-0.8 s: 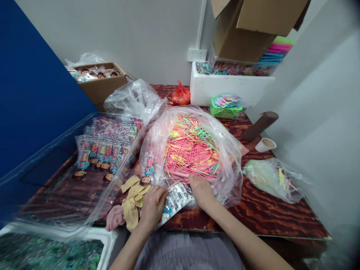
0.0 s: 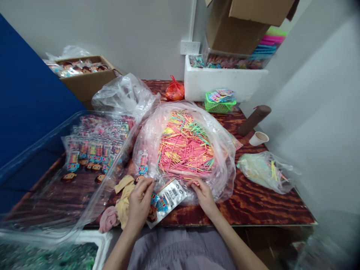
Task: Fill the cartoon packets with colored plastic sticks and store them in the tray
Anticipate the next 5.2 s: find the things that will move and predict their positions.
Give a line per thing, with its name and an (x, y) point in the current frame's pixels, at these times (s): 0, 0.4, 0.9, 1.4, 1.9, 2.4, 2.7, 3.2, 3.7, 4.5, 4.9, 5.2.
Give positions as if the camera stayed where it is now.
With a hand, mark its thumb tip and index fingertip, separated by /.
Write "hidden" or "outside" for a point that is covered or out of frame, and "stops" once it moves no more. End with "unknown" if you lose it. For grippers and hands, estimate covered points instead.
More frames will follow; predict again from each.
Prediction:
cartoon packet: (154, 198) (154, 198) (156, 197) (170, 197) (170, 197) (168, 194) (159, 193) (143, 165) (140, 163) (140, 167) stops
bunch of pink plastic sticks: (192, 183) (191, 183) (190, 183) (196, 161) (180, 175) hidden hidden hidden hidden hidden hidden hidden
left hand: (154, 183)/(157, 184) (155, 183)/(157, 183) (156, 183)/(160, 182) (173, 182)/(177, 184) (173, 185)/(175, 181) (168, 186)/(170, 181) (156, 182)/(158, 183) (139, 156)/(141, 155) (148, 171)/(149, 163) (166, 196)/(169, 188) stops
right hand: (192, 183)/(189, 187) (191, 184)/(186, 186) (189, 184)/(184, 187) (196, 158)/(192, 158) (178, 174)/(175, 172) (173, 184)/(166, 185) (173, 187)/(168, 177) (202, 161)/(201, 160) (195, 161)/(193, 163) (186, 158)/(184, 159) (184, 154)/(185, 157) (187, 154)/(187, 156)

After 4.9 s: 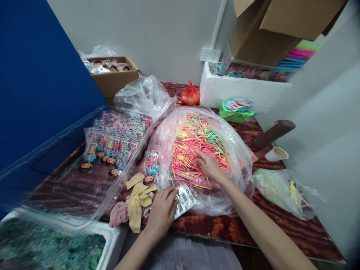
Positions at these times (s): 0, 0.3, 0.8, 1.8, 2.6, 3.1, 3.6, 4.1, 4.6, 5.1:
cartoon packet: (179, 203) (179, 203) (179, 203) (178, 205) (174, 201) (173, 194) (168, 190) (169, 196) (172, 200) (178, 201)
bunch of pink plastic sticks: hidden (207, 161) (201, 190) (202, 195) (203, 195) (202, 195) (201, 193) (211, 173) (216, 167) (198, 171)
left hand: (177, 200)/(181, 192) (177, 200)/(181, 192) (191, 201)/(192, 183) (174, 194)/(171, 195) (170, 187)/(175, 180) (171, 180)/(169, 188) (169, 177)/(166, 181) (168, 182)/(168, 186) (175, 186)/(176, 193) (182, 187)/(181, 199)
right hand: (198, 160)/(198, 163) (202, 160)/(201, 163) (200, 192)/(196, 191) (200, 195)/(196, 198) (200, 195)/(196, 196) (200, 195)/(196, 196) (200, 193)/(196, 192) (211, 172)/(205, 172) (214, 161)/(210, 161) (198, 164)/(196, 165)

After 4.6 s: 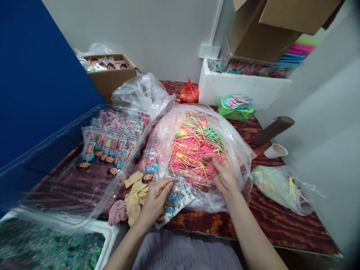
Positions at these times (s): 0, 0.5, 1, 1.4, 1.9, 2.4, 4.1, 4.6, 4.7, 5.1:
cartoon packet: (170, 198) (177, 198) (170, 199) (164, 196) (153, 169) (153, 160) (149, 166) stops
bunch of pink plastic sticks: (214, 164) (196, 168) (178, 182) hidden hidden hidden hidden hidden hidden hidden
bunch of pink and yellow plastic sticks: hidden hidden hidden hidden hidden hidden hidden (214, 161) (219, 163) (212, 174)
left hand: (173, 183)/(174, 191) (180, 185)/(180, 196) (173, 183)/(177, 177) (169, 183)/(172, 177) (156, 157)/(155, 159) (154, 156)/(151, 148) unknown
right hand: (213, 158)/(208, 158) (196, 162)/(194, 162) (184, 175)/(179, 170) (170, 182)/(163, 180) (214, 173)/(207, 168) (207, 170)/(203, 167) (206, 156)/(204, 159) (204, 159)/(212, 163) (208, 161)/(212, 166) (212, 166)/(209, 170)

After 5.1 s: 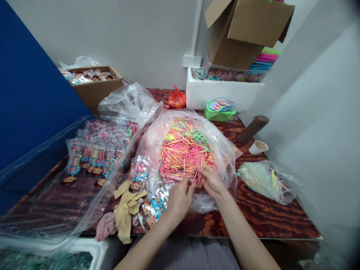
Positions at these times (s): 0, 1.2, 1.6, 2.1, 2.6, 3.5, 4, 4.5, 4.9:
cartoon packet: (159, 204) (159, 204) (159, 204) (159, 204) (159, 204) (165, 206) (160, 207) (146, 193) (150, 195)
bunch of pink and yellow plastic sticks: (199, 175) (195, 191) (187, 188) (190, 184) (193, 191) stops
left hand: (194, 184)/(193, 188) (187, 190)/(191, 188) (180, 164)/(181, 158) (186, 176)/(188, 163) (182, 195)/(181, 174) (163, 193)/(161, 185) (158, 192)/(162, 192) (148, 188)/(149, 187) (151, 185)/(153, 184)
right hand: (197, 167)/(196, 171) (188, 179)/(191, 185) (186, 185)/(188, 190) (187, 189)/(187, 190) (188, 192)/(186, 195) stops

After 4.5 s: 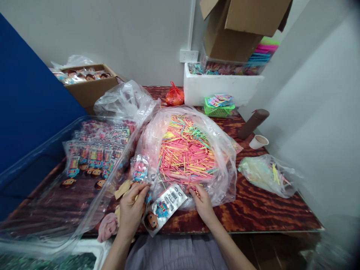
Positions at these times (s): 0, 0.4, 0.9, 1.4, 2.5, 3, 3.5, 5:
cartoon packet: (147, 193) (150, 194) (155, 198) (158, 200) (163, 195) (169, 196) (169, 193) (137, 171)
bunch of pink and yellow plastic sticks: (194, 190) (194, 189) (195, 188) (194, 188) (193, 182) (199, 159) (186, 168) hidden
left hand: (148, 187)/(149, 186) (151, 185)/(153, 183) (158, 184)/(162, 183) (160, 186)/(164, 186) (166, 184)/(170, 185) (172, 182)/(177, 184) (173, 182)/(178, 183) (139, 165)/(140, 165)
right hand: (190, 189)/(187, 191) (190, 189)/(186, 191) (190, 187)/(186, 188) (189, 187)/(184, 189) (187, 181)/(183, 183) (197, 155)/(196, 154) (186, 160)/(183, 161) (197, 169)/(196, 166)

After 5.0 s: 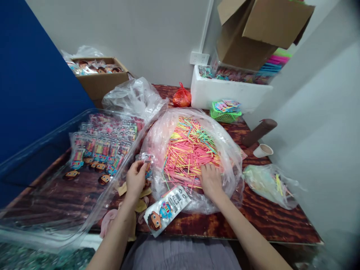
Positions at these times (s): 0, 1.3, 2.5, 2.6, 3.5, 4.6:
cartoon packet: (167, 210) (167, 210) (174, 204) (175, 205) (165, 202) (158, 200)
left hand: (146, 164)/(146, 164) (180, 187)/(180, 172) (172, 194)/(170, 199) (171, 193)/(171, 198) (162, 186)/(166, 185) (157, 188)/(157, 187)
right hand: (202, 173)/(201, 170) (194, 192)/(191, 194) (197, 193)/(193, 196) stops

